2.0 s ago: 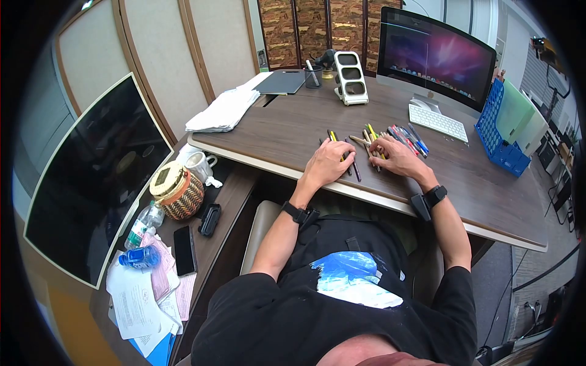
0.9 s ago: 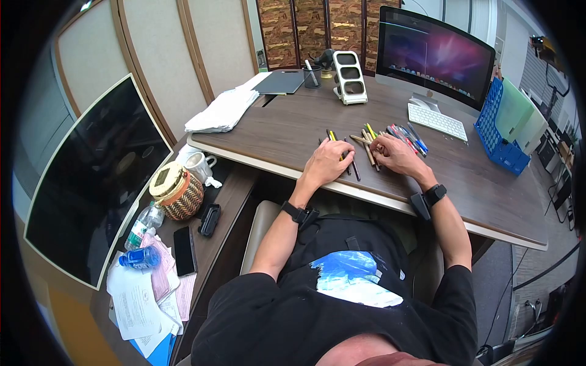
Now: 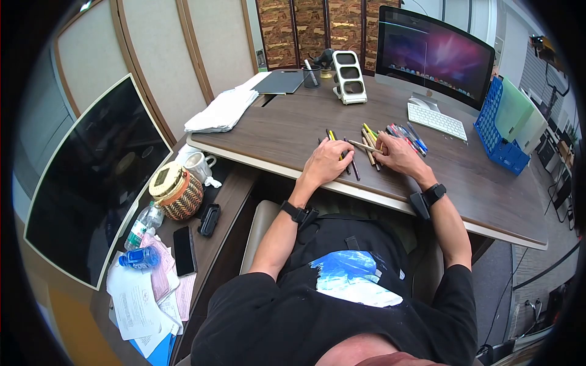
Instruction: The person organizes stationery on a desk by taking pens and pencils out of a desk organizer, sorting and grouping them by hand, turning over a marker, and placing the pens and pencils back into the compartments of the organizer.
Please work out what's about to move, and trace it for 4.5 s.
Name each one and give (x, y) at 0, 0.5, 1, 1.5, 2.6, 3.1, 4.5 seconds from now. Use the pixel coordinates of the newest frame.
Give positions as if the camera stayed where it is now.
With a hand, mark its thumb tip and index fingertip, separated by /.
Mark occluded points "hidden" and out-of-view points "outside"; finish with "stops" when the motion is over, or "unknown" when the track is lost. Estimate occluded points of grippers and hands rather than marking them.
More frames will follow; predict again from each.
right hand: (377, 156)/(382, 149) (383, 153)/(382, 143) (383, 153)/(385, 144) (385, 150)/(388, 143) (379, 156)/(376, 143) (389, 149)/(388, 140) (390, 148)/(390, 141)

